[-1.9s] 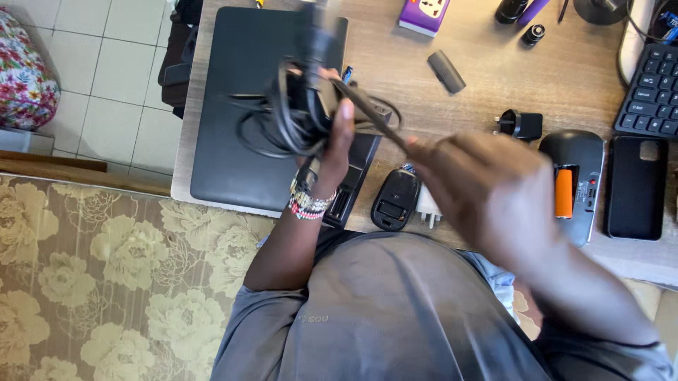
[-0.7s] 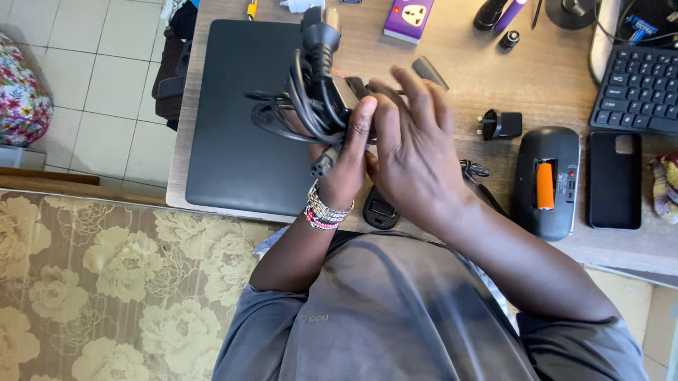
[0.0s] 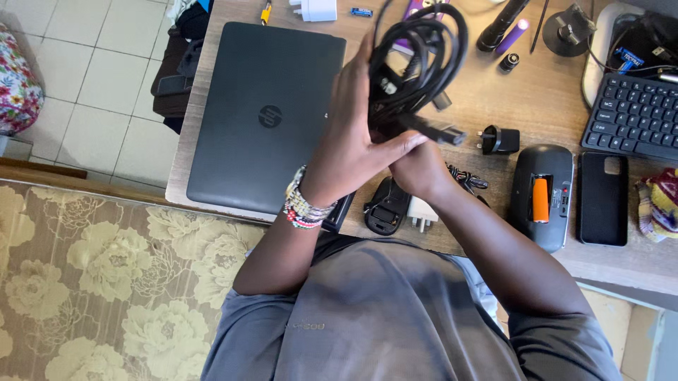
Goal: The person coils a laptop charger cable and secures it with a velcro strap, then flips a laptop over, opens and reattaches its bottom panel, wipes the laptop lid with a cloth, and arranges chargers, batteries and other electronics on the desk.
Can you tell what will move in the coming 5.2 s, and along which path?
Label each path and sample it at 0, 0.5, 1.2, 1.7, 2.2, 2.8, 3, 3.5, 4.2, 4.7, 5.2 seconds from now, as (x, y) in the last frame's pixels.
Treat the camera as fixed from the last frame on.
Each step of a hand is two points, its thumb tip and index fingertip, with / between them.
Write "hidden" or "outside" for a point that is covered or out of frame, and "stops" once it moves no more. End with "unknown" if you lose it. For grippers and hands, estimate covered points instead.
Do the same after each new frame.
black laptop charger with coiled cable: (408, 72) (406, 80) (413, 78) (407, 86) (397, 97) (383, 95) (377, 93) (345, 88) (330, 89) (332, 85) (341, 87)
left hand: (424, 138)/(366, 40) (406, 135)/(366, 40) (403, 125)/(364, 45) (399, 146)/(369, 61) (394, 135)/(364, 69) (392, 145)/(367, 82) (387, 148)/(368, 94) (370, 133)/(352, 92) (359, 131)/(359, 107) (358, 124)/(359, 100) (364, 121)/(372, 111)
right hand: (381, 148)/(372, 144) (371, 155)/(361, 142) (385, 125)/(384, 107) (389, 125)/(385, 101) (387, 164)/(376, 136) (396, 132)/(399, 119) (393, 129)/(394, 125) (411, 131)/(392, 115) (390, 124)/(381, 83) (412, 107)/(405, 79) (396, 139)/(383, 130)

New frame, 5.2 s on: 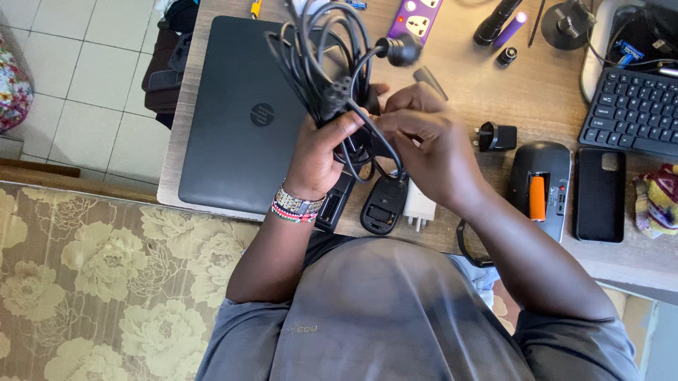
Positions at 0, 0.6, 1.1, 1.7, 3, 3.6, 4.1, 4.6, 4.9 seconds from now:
black laptop charger with coiled cable: (331, 85) (335, 108) (349, 99) (368, 103) (334, 76) (430, 98) (424, 122) (431, 128) (430, 121)
left hand: (355, 119)/(363, 109) (373, 137)/(374, 111) (383, 137)/(375, 122) (393, 157)/(377, 113) (369, 106)/(325, 52) (404, 120)/(393, 74) (394, 117)/(404, 77) (407, 123)/(420, 96) (423, 146)/(408, 114)
right hand: (388, 136)/(375, 128) (380, 132)/(384, 119) (393, 139)/(390, 120) (395, 162)/(386, 125) (399, 167)/(407, 162) (385, 147)/(381, 152) (449, 58)/(423, 66) (454, 57)/(429, 74) (429, 106)/(416, 108)

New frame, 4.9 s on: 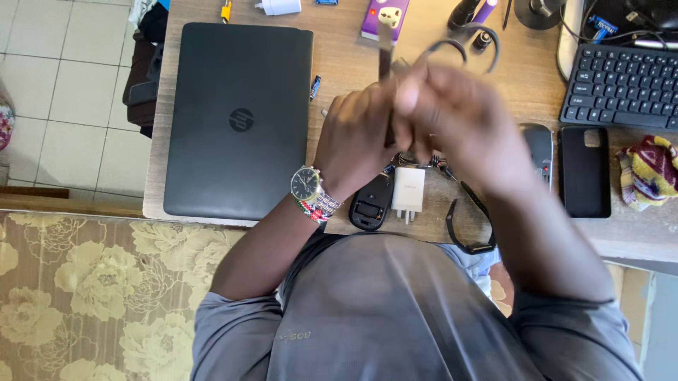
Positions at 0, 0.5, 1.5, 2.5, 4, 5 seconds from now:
black laptop charger with coiled cable: (408, 111) (386, 84) (399, 100) (330, 90) (357, 126) (354, 138)
left hand: (407, 137)/(387, 106) (389, 112)/(351, 83) (397, 134)/(358, 98) (355, 140)/(339, 86) (365, 172)/(380, 147) (367, 195)/(377, 164)
right hand: (401, 97)/(390, 99) (397, 155)/(376, 122) (391, 146)/(377, 115) (402, 116)/(382, 94) (387, 137)/(384, 125) (383, 168)/(381, 170)

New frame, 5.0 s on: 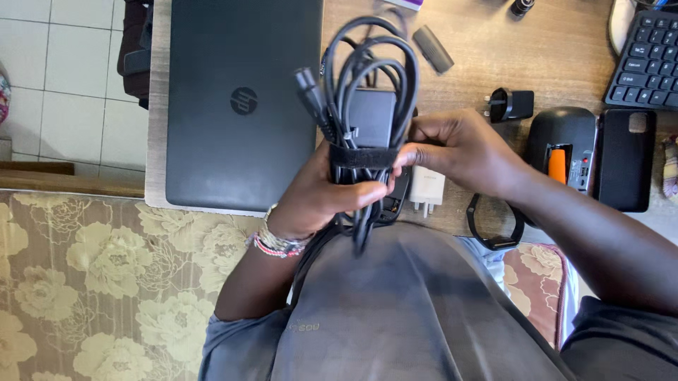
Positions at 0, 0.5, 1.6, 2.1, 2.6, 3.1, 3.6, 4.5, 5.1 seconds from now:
black laptop charger with coiled cable: (366, 125) (378, 108) (392, 110) (411, 101) (384, 133) (378, 150) (348, 117) (388, 107) (543, 17)
left hand: (380, 191)/(392, 155) (392, 148)/(383, 120) (395, 143)/(359, 84) (411, 171)/(363, 74) (356, 179)/(360, 111) (378, 199)/(379, 124) (357, 158)/(355, 114) (380, 160)/(323, 90) (435, 148)/(463, 133)
right hand: (398, 159)/(395, 159) (396, 139)/(412, 146) (378, 176)/(399, 178) (401, 152)/(407, 155) (403, 203)/(402, 200) (411, 211)/(423, 202) (413, 205)/(410, 177) (403, 156)/(413, 105) (511, 53)/(544, 4)

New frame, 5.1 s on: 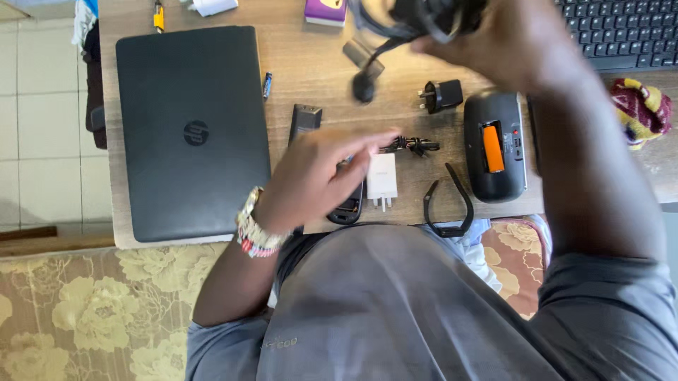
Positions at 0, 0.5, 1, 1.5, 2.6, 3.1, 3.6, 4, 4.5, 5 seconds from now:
black laptop charger with coiled cable: (429, 16) (436, 20) (420, 36) (420, 48) (452, 56) stops
small dark gray battery cover: (362, 58) (368, 73) (364, 103) stops
black HP laptop: (195, 133) (195, 133) (195, 133) (195, 133) (199, 144) (184, 147) (187, 145) (149, 186) (209, 156) (213, 163)
left hand: (369, 147)/(391, 129) (355, 76)/(367, 47) (352, 109)/(359, 96) (336, 139)/(332, 106) (164, 181)/(133, 177) (131, 253)/(117, 196) (151, 214)/(131, 195) (173, 251)/(109, 232) (245, 236)/(264, 206) (264, 231)/(276, 201)
right hand: (418, 50)/(434, 4) (436, 39)/(442, 12) (429, 70)/(426, 5) (431, 70)/(426, 16) (268, 232)/(234, 207) (264, 248)/(233, 211) (280, 191)/(259, 155) (260, 90)/(243, 97) (237, 91)/(243, 102) (243, 116)/(251, 96)

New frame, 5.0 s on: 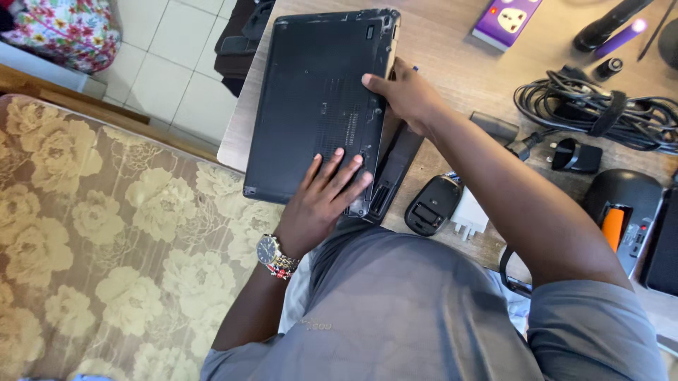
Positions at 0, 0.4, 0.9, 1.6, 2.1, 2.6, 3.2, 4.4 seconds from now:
black HP laptop: (320, 111) (313, 111) (313, 106) (314, 91) (320, 93) (318, 94) (319, 100) (376, 89)
black laptop bottom panel: (315, 111) (310, 111) (310, 105) (312, 94) (315, 96) (314, 98) (314, 104) (291, 101)
left hand: (339, 195)/(368, 173) (330, 198)/(359, 159) (328, 201)/(358, 162) (353, 141)/(339, 92) (362, 127)/(362, 90) (361, 122)/(360, 84) (363, 127)/(357, 89) (230, 114)/(220, 74)
right hand: (368, 79)/(378, 63) (374, 93)/(387, 61) (379, 99)/(385, 63) (369, 150)/(378, 91) (375, 144)/(376, 97) (370, 112)/(394, 34) (375, 112)/(398, 42) (343, 187)/(349, 115)

